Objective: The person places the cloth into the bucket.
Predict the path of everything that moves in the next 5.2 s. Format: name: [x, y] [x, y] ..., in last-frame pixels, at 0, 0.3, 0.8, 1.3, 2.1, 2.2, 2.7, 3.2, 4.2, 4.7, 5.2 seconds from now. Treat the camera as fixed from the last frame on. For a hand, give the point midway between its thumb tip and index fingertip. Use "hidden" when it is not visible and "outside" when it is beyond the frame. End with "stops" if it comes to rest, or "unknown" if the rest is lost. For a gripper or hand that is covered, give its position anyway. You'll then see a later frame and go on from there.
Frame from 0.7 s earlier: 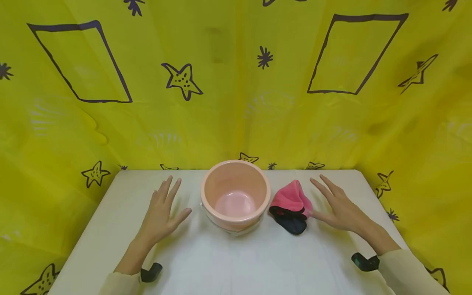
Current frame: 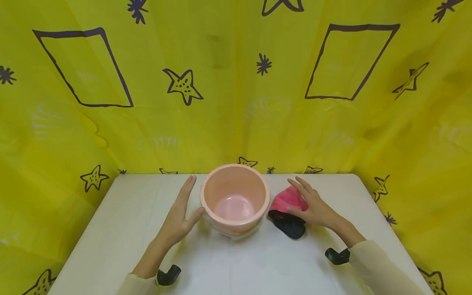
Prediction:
pink and black cloth: [288, 212] [288, 212] [288, 212] [288, 213] [290, 215] [291, 215] [297, 210] [299, 208] [310, 188] [306, 179] [298, 171]
right hand: [291, 195] [289, 195] [286, 201] [290, 203] [290, 205] [291, 204] [298, 200] [300, 198] [309, 178] [305, 168] [295, 161]

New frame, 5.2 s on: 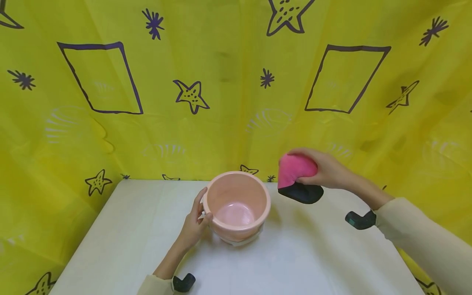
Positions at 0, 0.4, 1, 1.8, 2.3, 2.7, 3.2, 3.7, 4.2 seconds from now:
pink and black cloth: [299, 178] [288, 174] [263, 175] [238, 196] [233, 205] [233, 205] [233, 207] [235, 211] [235, 211]
right hand: [296, 168] [284, 165] [259, 166] [233, 188] [226, 200] [226, 202] [226, 202] [229, 198] [232, 195]

